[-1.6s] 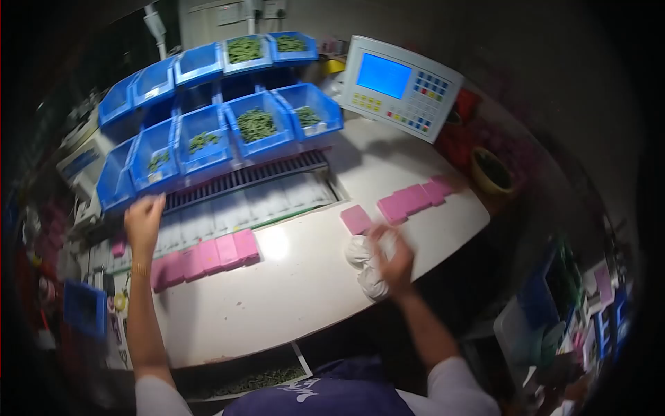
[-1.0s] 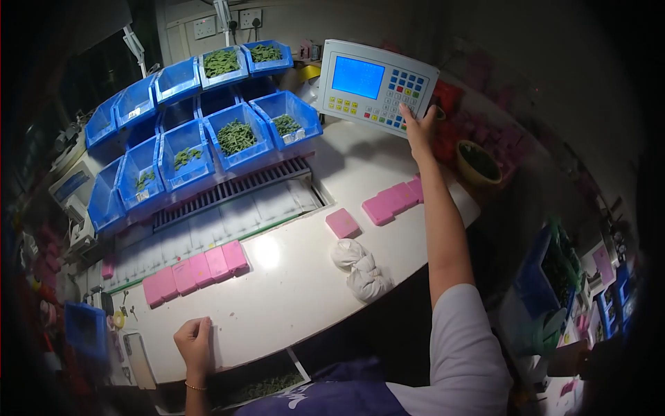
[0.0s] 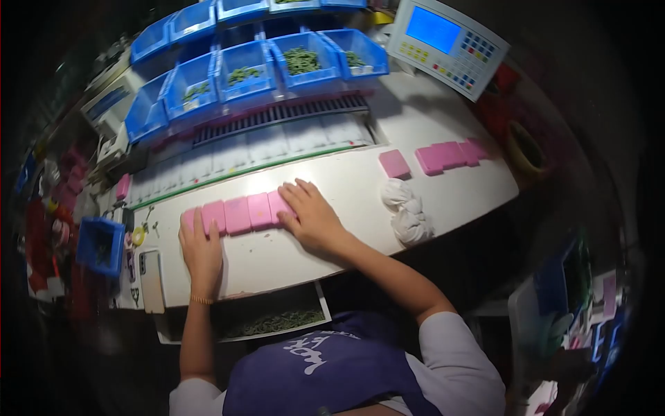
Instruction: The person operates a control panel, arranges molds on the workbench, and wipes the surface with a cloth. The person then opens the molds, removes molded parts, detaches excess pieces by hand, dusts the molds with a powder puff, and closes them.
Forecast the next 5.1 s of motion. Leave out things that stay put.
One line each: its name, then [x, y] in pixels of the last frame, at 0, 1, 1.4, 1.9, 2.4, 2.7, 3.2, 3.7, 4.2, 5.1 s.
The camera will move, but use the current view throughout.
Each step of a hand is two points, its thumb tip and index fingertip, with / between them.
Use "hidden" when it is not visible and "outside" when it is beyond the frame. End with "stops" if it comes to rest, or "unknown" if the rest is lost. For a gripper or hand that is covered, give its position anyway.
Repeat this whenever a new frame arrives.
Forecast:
pink rubber mold with yellow cavity: [281, 206] [308, 214] [319, 217] [319, 217] [319, 217] [320, 220] [324, 201] [323, 231] [302, 285] [302, 255]
pink rubber mold: [190, 223] [207, 243] [207, 243] [207, 243] [207, 239] [204, 238] [209, 224] stops
pink rubber mold: [214, 217] [228, 239] [228, 239] [228, 239] [228, 239] [230, 234] [231, 218] stops
pink rubber mold: [237, 214] [253, 234] [253, 234] [253, 234] [253, 234] [255, 233] [255, 213] stops
pink rubber mold: [260, 209] [270, 223] [274, 228] [274, 228] [274, 228] [277, 228] [278, 207] stops
pink rubber mold: [259, 179] [259, 179] [259, 179] [259, 179] [259, 179] [296, 226] [299, 200] stops
dusty pink rubber mold: [394, 163] [391, 159] [390, 158] [222, 187] [179, 206] stops
pink rubber mold: [428, 160] [428, 160] [417, 162] [250, 181] [198, 197] stops
pink rubber mold: [443, 156] [443, 156] [428, 158] [273, 178] [219, 190] stops
pink rubber mold: [455, 154] [455, 154] [443, 156] [298, 174] [242, 184] stops
pink rubber mold: [469, 154] [469, 154] [459, 156] [323, 172] [266, 179] stops
pink rubber mold: [478, 149] [478, 149] [470, 149] [348, 163] [291, 171] stops
orange rubber mold: hidden [485, 148] [478, 149] [367, 161] [316, 166] stops
white cloth powder puff: [405, 211] [499, 156] [491, 158] [392, 168] [383, 180] [400, 187] stops
left hand: [214, 224]/[198, 210] [417, 180]/[410, 148] [409, 176]/[410, 151] [272, 202]/[255, 168] [217, 236]/[200, 200] [239, 258]/[225, 225] [264, 305]/[261, 297] [292, 335]/[287, 336] [306, 290]/[316, 278] [283, 250]/[283, 239]
right hand: [281, 215]/[284, 189] [490, 151]/[497, 149] [480, 154]/[485, 148] [383, 173]/[388, 160] [377, 186]/[385, 155] [313, 248]/[311, 206] [326, 228]/[325, 183] [321, 233]/[316, 227] [294, 282]/[289, 254] [329, 256]/[320, 236]

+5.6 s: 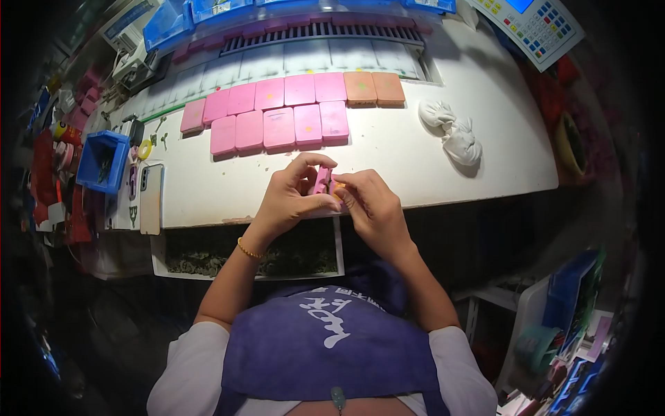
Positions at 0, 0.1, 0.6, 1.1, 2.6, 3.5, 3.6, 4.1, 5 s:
pink rubber mold with yellow cavity: [325, 183] [328, 184] [339, 185] [345, 187] [335, 180] [333, 181] stops
left hand: [340, 203]/[332, 165] [344, 206]/[336, 168] [335, 183]/[338, 164] [355, 201]/[348, 161] [338, 184]/[339, 158] [322, 209]/[326, 200] [323, 211]/[322, 199] stops
right hand: [339, 194]/[340, 181] [341, 195]/[341, 181] [359, 181]/[348, 169] [362, 185]/[349, 169] [336, 208]/[339, 196] [337, 218]/[338, 205] [336, 217]/[337, 205] [331, 214]/[331, 204] [328, 211]/[331, 202]

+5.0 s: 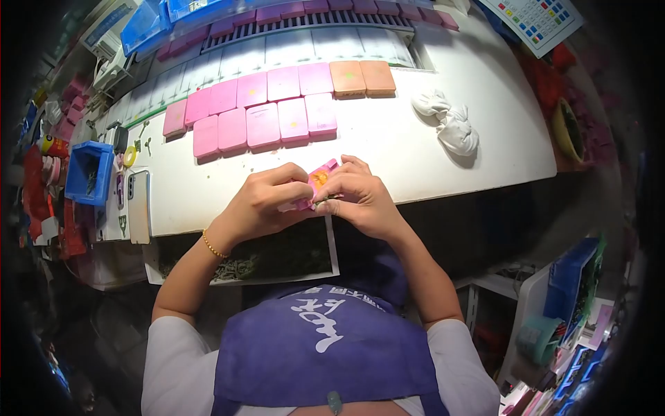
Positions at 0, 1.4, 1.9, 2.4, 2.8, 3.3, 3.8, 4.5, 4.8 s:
pink rubber mold with yellow cavity: [318, 181] [318, 184] [313, 194] [301, 193] [311, 186] stops
green molded wax part: [326, 200] [323, 198] [312, 197] [311, 200] [317, 203] [315, 205] [313, 203] [316, 197] [317, 200]
left hand: [313, 212]/[307, 197] [310, 213]/[304, 198] [306, 216]/[304, 199] [297, 219]/[300, 203] [298, 216]/[301, 202] [300, 221]/[299, 205] [301, 214]/[297, 201] [302, 212]/[295, 191] [300, 211]/[300, 200]
right hand: [318, 212]/[320, 202] [315, 213]/[318, 203] [318, 218]/[307, 186] [313, 218]/[307, 203] [315, 216]/[312, 203] [315, 216]/[308, 203] [313, 214]/[309, 204] [313, 211]/[310, 197] [319, 212]/[316, 200]

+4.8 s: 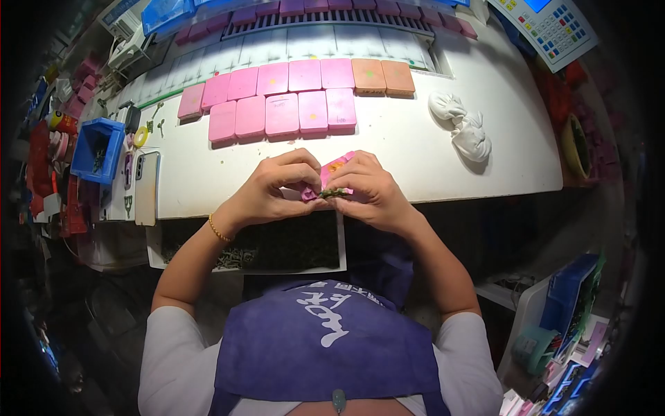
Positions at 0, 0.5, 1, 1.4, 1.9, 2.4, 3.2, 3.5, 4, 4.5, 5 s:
pink rubber mold with yellow cavity: [329, 176] [332, 172] [294, 155] [296, 155] [289, 143] stops
green molded wax part: [334, 192] [338, 190] [376, 160] [365, 159] [347, 158] [334, 159] [341, 177] [332, 178] [331, 178] [331, 153] [322, 180]
small pink mold insert: hidden hidden hidden [372, 175] [347, 178] [333, 180] hidden hidden hidden hidden [333, 180]
left hand: [315, 202]/[317, 191] [319, 205]/[322, 190] [300, 180]/[302, 156] [310, 168]/[305, 151] [324, 189]/[323, 174] [323, 181]/[331, 173] [319, 182]/[321, 168] [322, 182]/[324, 170] [322, 181]/[324, 170] [312, 170]/[320, 163] [329, 191]/[327, 169]
right hand: [334, 205]/[332, 192] [340, 199]/[330, 188] [361, 169]/[352, 155] [376, 144]/[353, 134] [366, 149]/[340, 126] [361, 160]/[346, 129] [336, 185]/[337, 156] [338, 182]/[337, 173] [335, 184]/[338, 170] [332, 181]/[329, 161] [346, 184]/[348, 174]

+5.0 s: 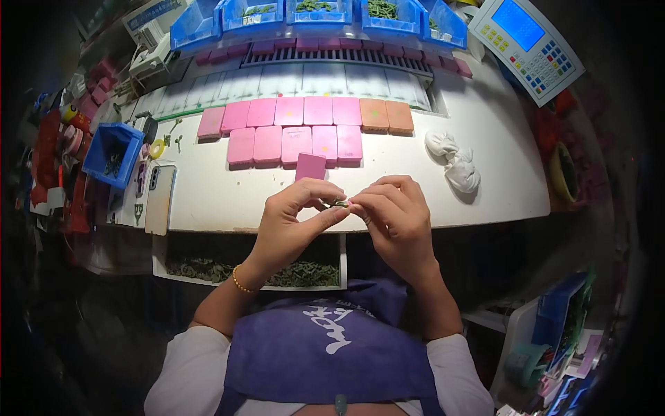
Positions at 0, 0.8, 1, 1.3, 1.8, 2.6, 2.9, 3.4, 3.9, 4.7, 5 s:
green molded wax part: [337, 204] [340, 206] [340, 204] [335, 201] [323, 196] [344, 195] [344, 196] [342, 197] [343, 202] [335, 208] [336, 205]
small pink mold insert: [347, 204] [348, 205] [349, 204] [348, 202] [381, 172] [395, 167] stops
left hand: [342, 214]/[340, 195] [342, 212]/[344, 203] [340, 211]/[344, 203] [339, 210]/[343, 202] [315, 188]/[331, 186] [323, 204]/[327, 192] [326, 203]/[327, 199] [329, 204]/[327, 200] [313, 231]/[313, 221] [319, 206]/[318, 213] [319, 207]/[316, 212]
right hand: [356, 208]/[359, 200] [352, 205]/[353, 204] [352, 204]/[353, 205] [353, 203]/[353, 203] [387, 170]/[388, 169] [344, 204]/[347, 200] [344, 203]/[348, 201] [342, 207]/[347, 203] [348, 208]/[342, 207] [381, 186]/[374, 185] [387, 183]/[382, 181]

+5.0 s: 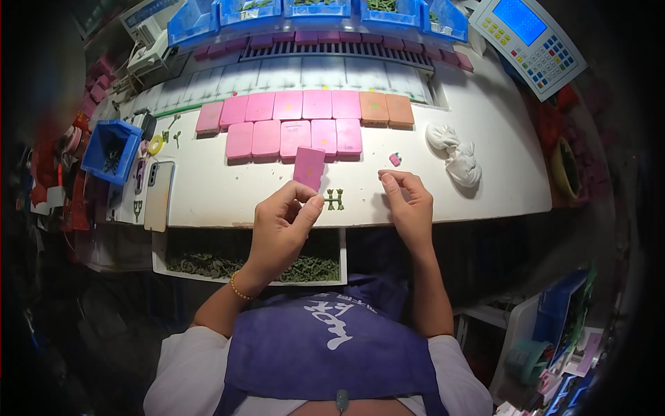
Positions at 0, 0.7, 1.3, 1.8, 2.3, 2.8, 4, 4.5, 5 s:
pink rubber mold with yellow cavity: [309, 167] [309, 167] [309, 167] [309, 167] [309, 167] [315, 177] [315, 200] [309, 184] [307, 203]
white cloth powder puff: [454, 154] [454, 154] [454, 154] [454, 154] [454, 154] [454, 154] [335, 166] [327, 222] [446, 171]
green molded wax part: [335, 200] [343, 141] [392, 78] hidden hidden hidden hidden hidden hidden
left hand: [317, 202]/[315, 206] [329, 142]/[328, 151] [379, 76]/[376, 85] [448, 1]/[437, 0] [313, 167]/[287, 151] [315, 182]/[309, 156] [293, 152]/[327, 164] [291, 157]/[326, 166] [285, 159]/[316, 169]
right hand: [387, 177]/[382, 175] [393, 168]/[393, 155] [394, 171]/[392, 159] [394, 172]/[394, 160] [399, 165]/[400, 152] [336, 182]/[329, 155] [367, 193]/[339, 166] [361, 245]/[328, 223] [392, 176]/[398, 164]

